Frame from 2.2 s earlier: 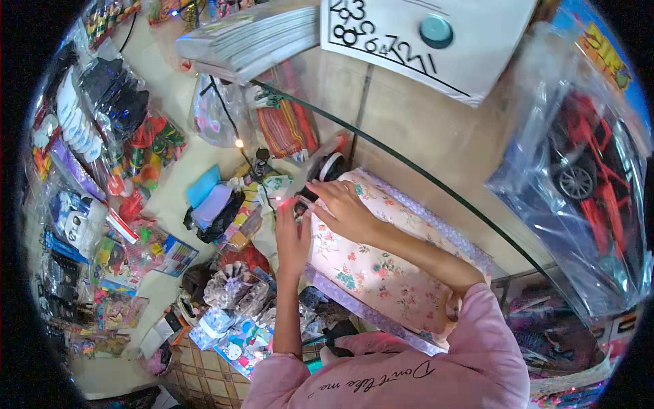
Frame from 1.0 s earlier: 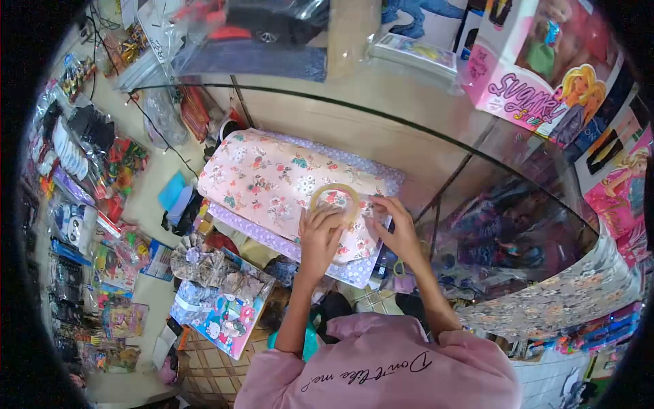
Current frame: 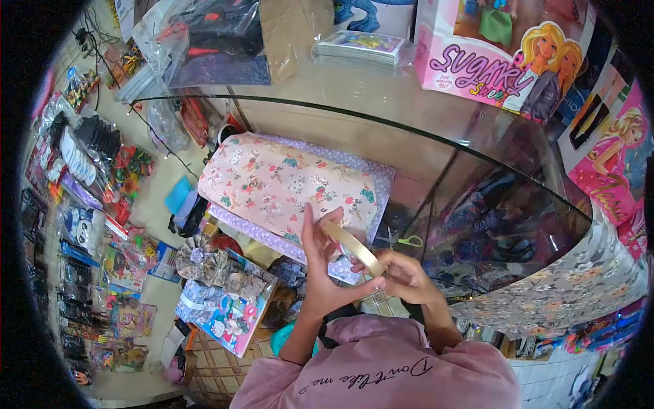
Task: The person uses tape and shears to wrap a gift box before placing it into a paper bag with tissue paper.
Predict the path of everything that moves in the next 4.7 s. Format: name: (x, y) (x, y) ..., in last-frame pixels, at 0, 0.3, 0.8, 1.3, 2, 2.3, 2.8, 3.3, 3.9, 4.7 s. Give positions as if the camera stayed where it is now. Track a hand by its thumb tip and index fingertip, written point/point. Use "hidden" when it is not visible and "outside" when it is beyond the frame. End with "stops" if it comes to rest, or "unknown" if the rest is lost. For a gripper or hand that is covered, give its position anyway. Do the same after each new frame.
roll of clear tape: (353, 248) (365, 263) (374, 262) (385, 258) (336, 253) (323, 242) (313, 237) (306, 248) (343, 272) (351, 261)
left hand: (383, 282)/(307, 209) (386, 285)/(315, 238) (382, 281)/(374, 248) (389, 284)/(385, 241) (355, 274)/(312, 225) (333, 257)/(301, 216) (317, 243)/(292, 212) (271, 237)/(300, 227) (361, 278)/(324, 248) (357, 257)/(333, 229)
right hand: (377, 284)/(365, 269) (402, 286)/(378, 273) (390, 275)/(381, 280) (392, 269)/(373, 264) (350, 278)/(334, 272) (337, 267)/(327, 262) (320, 255)/(318, 259) (320, 276)/(308, 260) (379, 292)/(363, 279) (373, 281)/(360, 264)

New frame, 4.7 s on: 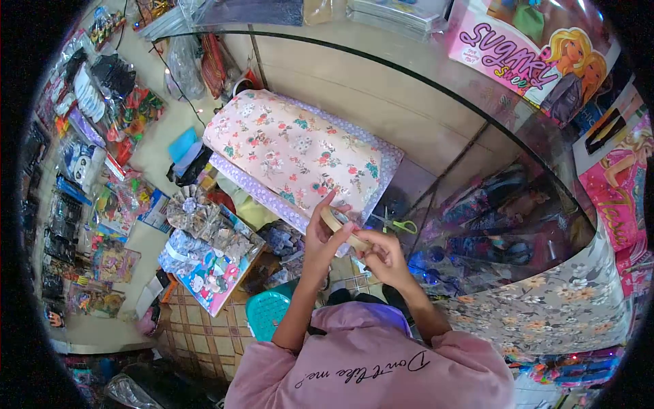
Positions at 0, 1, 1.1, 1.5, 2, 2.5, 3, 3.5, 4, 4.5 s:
roll of clear tape: (343, 230) (329, 203) (333, 212) (340, 230) (357, 259) (365, 237) (382, 220) (383, 214) (401, 194) (403, 197)
left hand: (351, 225)/(332, 193) (336, 198)/(323, 177) (344, 212)/(314, 167) (368, 237)/(360, 205) (372, 255)/(377, 235) (365, 208)/(373, 193) (368, 172)/(382, 166) (352, 181)/(364, 170) (381, 218)/(388, 206) (379, 252)/(366, 216)
right hand: (362, 255)/(353, 234) (349, 236)/(343, 224) (352, 232)/(350, 221) (378, 222)/(382, 214) (373, 217)/(366, 214) (357, 247)/(358, 235) (375, 240)/(379, 232) (389, 236)/(391, 229) (401, 211)/(404, 205) (394, 212)/(404, 198)

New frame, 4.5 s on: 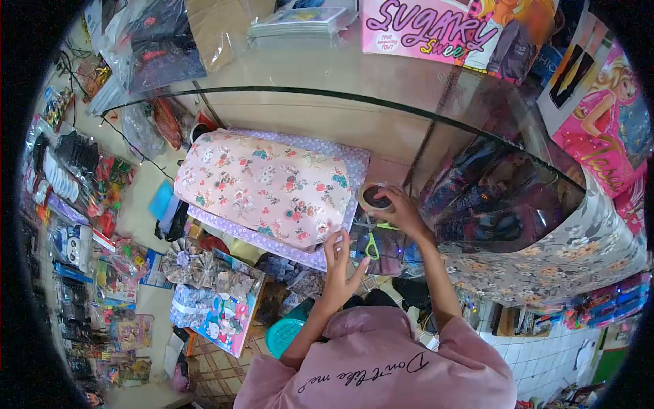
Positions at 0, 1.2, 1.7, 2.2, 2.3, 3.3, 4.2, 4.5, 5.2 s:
green-handled scissors: (373, 238) (398, 256) (395, 256) (391, 248) (392, 248) (401, 246) hidden hidden (413, 247)
left hand: (367, 260)/(343, 229) (363, 262)/(322, 242) (362, 266)/(320, 247) (361, 267)/(319, 250) (360, 266)/(318, 249) (362, 269)/(315, 252) (356, 270)/(313, 253) (353, 274)/(309, 255) (351, 304)/(308, 267)
right hand: (373, 215)/(380, 198) (391, 265)/(390, 248) (381, 240)/(374, 252) (377, 241)/(374, 248) (379, 243)/(376, 249) (395, 249)/(399, 234) (372, 224)/(366, 216) (371, 224)/(367, 215) (370, 263)/(361, 256)

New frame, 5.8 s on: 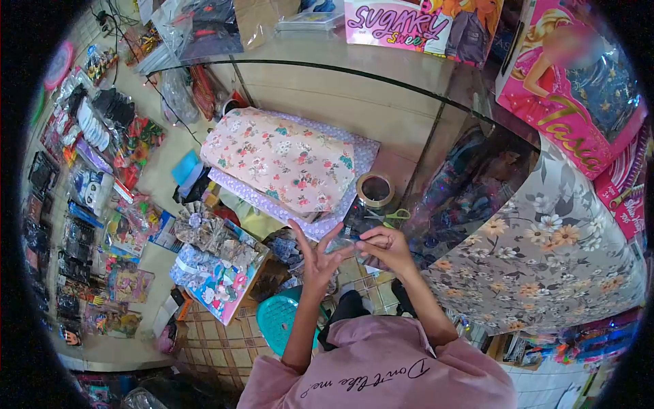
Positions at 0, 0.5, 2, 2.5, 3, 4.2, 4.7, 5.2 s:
green-handled scissors: (389, 218) (389, 218) (366, 260) (369, 262) (374, 257) (380, 220) stops
left hand: (340, 254)/(292, 222) (346, 253)/(302, 221) (336, 267)/(317, 227) (345, 274)/(327, 228) (344, 274)/(327, 227) (351, 274)/(320, 229) (318, 253)/(279, 233) (324, 216)/(294, 195)
right hand: (360, 246)/(362, 239) (369, 242)/(377, 239) (377, 269)/(370, 245) (384, 271)/(367, 252) (384, 260)/(376, 247) (338, 244)/(332, 241) (364, 215)/(386, 182) (336, 222)/(367, 191)

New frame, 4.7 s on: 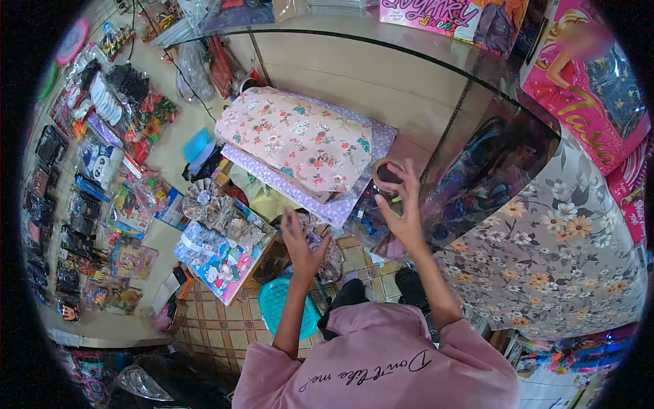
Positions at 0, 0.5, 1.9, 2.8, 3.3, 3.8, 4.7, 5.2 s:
left hand: (330, 233)/(293, 209) (339, 196)/(311, 171) (329, 188)/(332, 181) stops
right hand: (382, 195)/(406, 164) (350, 203)/(384, 174) (345, 194)/(377, 171) (356, 190)/(349, 186) (345, 197)/(341, 195) (342, 196)/(336, 190) (346, 193)/(339, 191) (345, 183)/(339, 194)

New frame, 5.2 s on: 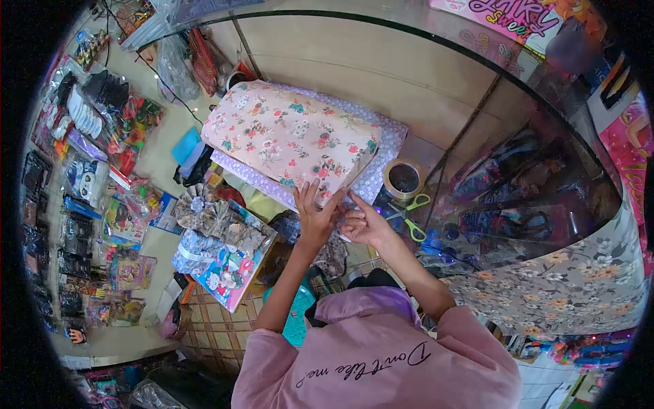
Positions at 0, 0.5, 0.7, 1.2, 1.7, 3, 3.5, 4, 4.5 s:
left hand: (337, 206)/(343, 191) (335, 206)/(342, 192) (334, 208)/(341, 191) (334, 207)/(342, 192) (338, 207)/(341, 193) (337, 216)/(335, 200) (303, 265)/(271, 205) (349, 242)/(299, 199) (369, 157)/(375, 127)
right hand: (354, 192)/(348, 205) (350, 193)/(348, 204) (344, 204)/(342, 210) (348, 199)/(341, 203) (348, 186)/(335, 207) (340, 219)/(342, 230) (344, 218)/(341, 194) (366, 203)/(364, 194) (380, 184)/(413, 163)

